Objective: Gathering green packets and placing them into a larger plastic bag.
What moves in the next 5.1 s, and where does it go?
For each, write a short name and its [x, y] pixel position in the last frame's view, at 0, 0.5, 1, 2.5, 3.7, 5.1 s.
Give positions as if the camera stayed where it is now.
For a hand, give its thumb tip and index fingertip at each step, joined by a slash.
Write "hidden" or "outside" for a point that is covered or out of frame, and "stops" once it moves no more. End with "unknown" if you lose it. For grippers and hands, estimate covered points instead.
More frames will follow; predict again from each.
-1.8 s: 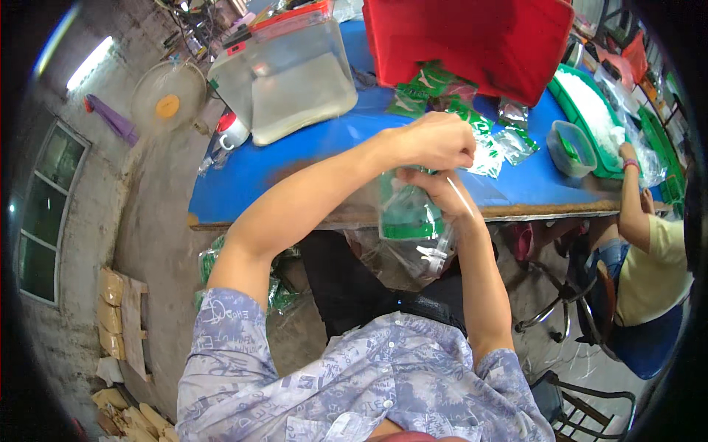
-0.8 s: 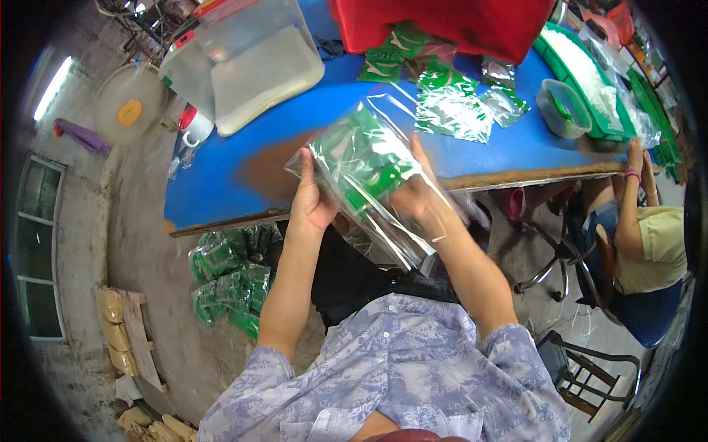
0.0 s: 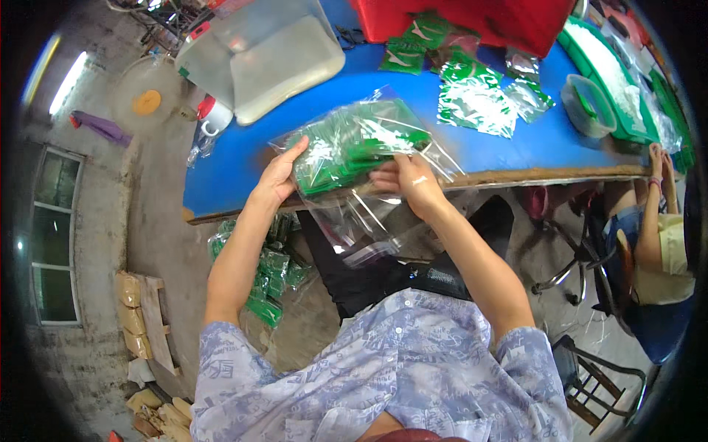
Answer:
large clear plastic bag: [363, 171] [372, 178] [375, 193] [331, 87] [310, 55] [358, 170]
stack of green packets: [356, 146] [366, 146] [368, 158] [339, 114] [318, 84] [340, 127]
left hand: [310, 140]/[317, 140] [371, 165]/[378, 135] [316, 232]/[314, 214] [228, 98]/[240, 93] [201, 86]/[211, 81] [367, 128]/[362, 100]
right hand: [398, 148]/[393, 151] [380, 216]/[380, 201] [478, 216]/[474, 198] [412, 28]/[412, 30] outside [389, 356]/[358, 376]

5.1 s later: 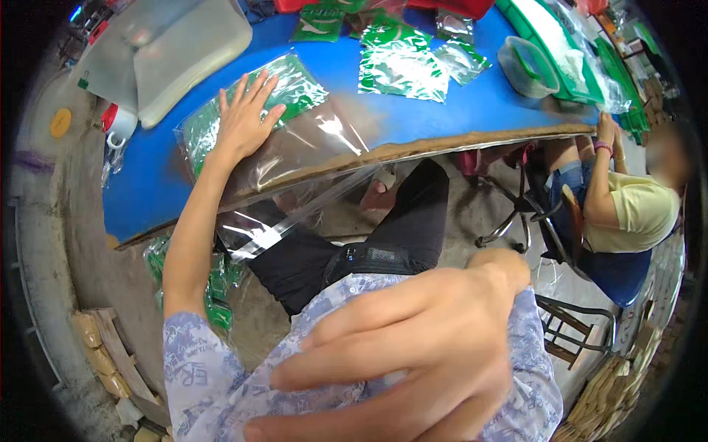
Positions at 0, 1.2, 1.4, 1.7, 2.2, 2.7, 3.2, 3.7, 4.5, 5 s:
large clear plastic bag: [277, 155] [186, 190] stops
stack of green packets: [252, 110] [171, 161] stops
bunch of green packets: hidden hidden hidden [303, 154] [298, 171] [294, 181] [324, 172] [319, 176] [310, 177] [306, 192]
green packet: [461, 61] [461, 61] [461, 61] [461, 61] [461, 61] [461, 61] [461, 61] [461, 61] [335, 126] hidden
green packet: hidden [381, 35] [382, 39] [386, 46] [386, 46] [386, 46] [386, 46] [394, 43] hidden hidden
green packet: hidden [399, 104] [399, 104] [399, 104] [399, 104] [389, 94] [362, 93] hidden hidden hidden
green packet: hidden hidden hidden hidden hidden hidden hidden [372, 19] [372, 19] [370, 47]
left hand: [282, 107]/[275, 77] [364, 204]/[369, 193] [332, 184]/[345, 180] [323, 178]/[333, 170] [309, 188]/[312, 178] [300, 202]/[300, 188] [326, 188]/[334, 176] [325, 197]/[320, 179] [319, 208]/[309, 187] [318, 218]/[309, 191]
right hand: [356, 417]/outside [391, 49]/[406, 42] [381, 73]/[392, 62] [344, 169]/[335, 151] [332, 128]/[336, 110] [391, 139]/[396, 98] [392, 119]/[390, 101] [372, 56]/[385, 45] [356, 160]/[361, 140] [385, 52]/[395, 39]

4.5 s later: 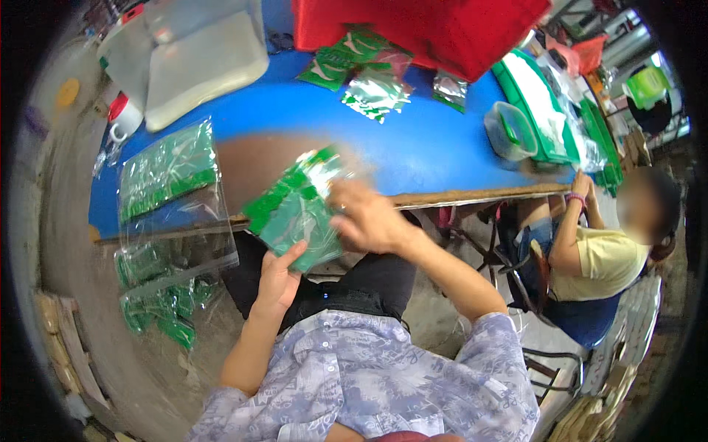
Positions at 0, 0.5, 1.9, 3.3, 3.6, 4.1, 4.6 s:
bunch of green packets: [297, 215] [292, 228] [283, 231] [274, 242] [273, 226] [267, 260] [271, 236]
green packet: [325, 71] [325, 71] [325, 71] [265, 161] hidden hidden hidden
green packet: [360, 46] [360, 46] [360, 46] [360, 46] [360, 46] [342, 61] [340, 128]
clear green-topped packet: [391, 62] [391, 62] [391, 62] [391, 62] [391, 62] [389, 69] [388, 138]
left hand: [302, 245]/[294, 225] [300, 254]/[293, 228] [293, 254]/[282, 230] [275, 271]/[275, 244] [280, 256]/[279, 229] [269, 283]/[265, 253] [275, 268]/[275, 240]
right hand: [341, 205]/[347, 187] [378, 106]/[389, 94] [356, 116]/[365, 93] [293, 204]/[281, 169] [315, 191]/[311, 207] [341, 70]/[363, 49] [331, 209]/[334, 159]

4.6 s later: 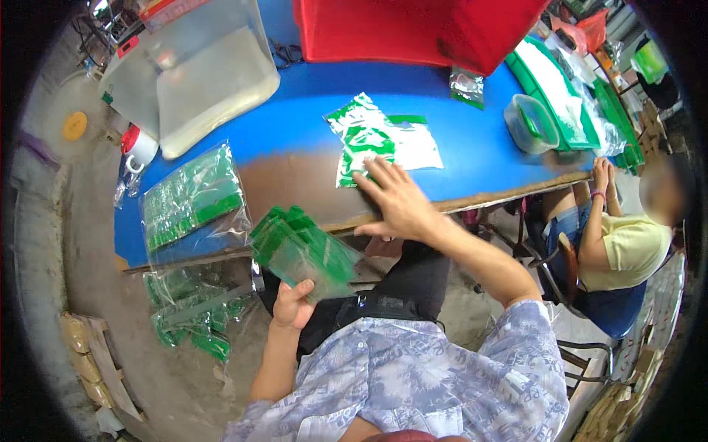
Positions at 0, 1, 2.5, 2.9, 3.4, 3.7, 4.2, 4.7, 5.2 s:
bunch of green packets: [303, 252] [298, 238] [303, 249] [314, 249] [320, 233] [325, 233] [319, 235] [315, 245] [321, 209]
small bunch of green packets: [531, 124] [531, 124] [531, 124] [531, 124] [531, 124] [531, 124] [531, 124] [539, 112] [455, 122]
silvery green-topped packet: [467, 87] [467, 87] [444, 53] [425, 103] [386, 161] hidden hidden hidden hidden
green packet: [363, 138] [336, 156] hidden hidden hidden hidden hidden hidden hidden
left hand: [309, 284]/[307, 255] [308, 264]/[303, 243] [300, 278]/[295, 259] [303, 284]/[307, 257] [321, 267]/[319, 243] [327, 264]/[322, 241] [324, 269]/[320, 239] [313, 276]/[314, 248] [323, 245]/[321, 216]
right hand: [361, 221]/[360, 170] [352, 202]/[348, 180] [431, 54]/[442, 49] [419, 113]/[436, 104] [390, 178]/[400, 157] [360, 222]/[360, 193] [479, 131]/[494, 120] [551, 108]/[548, 109] [477, 100]/[468, 100]

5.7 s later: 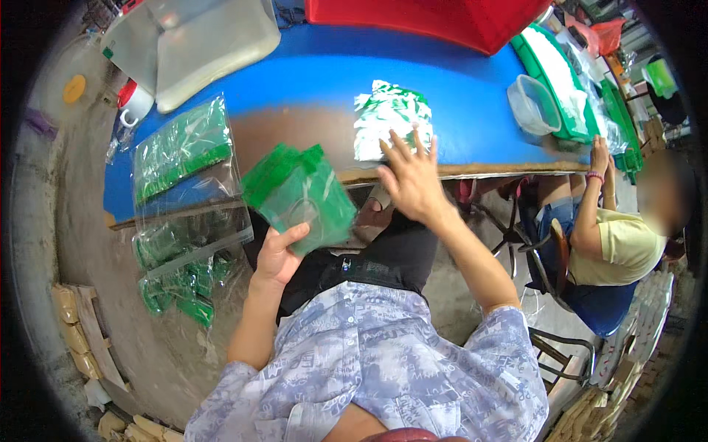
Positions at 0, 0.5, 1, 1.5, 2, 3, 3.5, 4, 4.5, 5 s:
bunch of green packets: [299, 197] [301, 186] [306, 188] [293, 143] [325, 113] [571, 74] [532, 110] [533, 104] stops
small bunch of green packets: [392, 122] [332, 154] hidden hidden hidden hidden hidden hidden hidden hidden
left hand: [303, 228]/[303, 202] [297, 221]/[300, 199] [301, 221]/[306, 201] [309, 190]/[297, 156] [338, 139]/[313, 92] [330, 127]/[307, 93] [341, 130]/[314, 98] [340, 115]/[326, 97] [73, 383]/[47, 331] [83, 392]/[75, 375]
right hand: [380, 168]/[383, 143] [356, 202]/[350, 174] [357, 196]/[349, 169] [334, 180]/[354, 106] [336, 141]/[351, 98] [529, 69]/[547, 76] [516, 91]/[535, 96] [446, 94]/[456, 112] [446, 97]/[458, 109] [442, 99]/[453, 111]

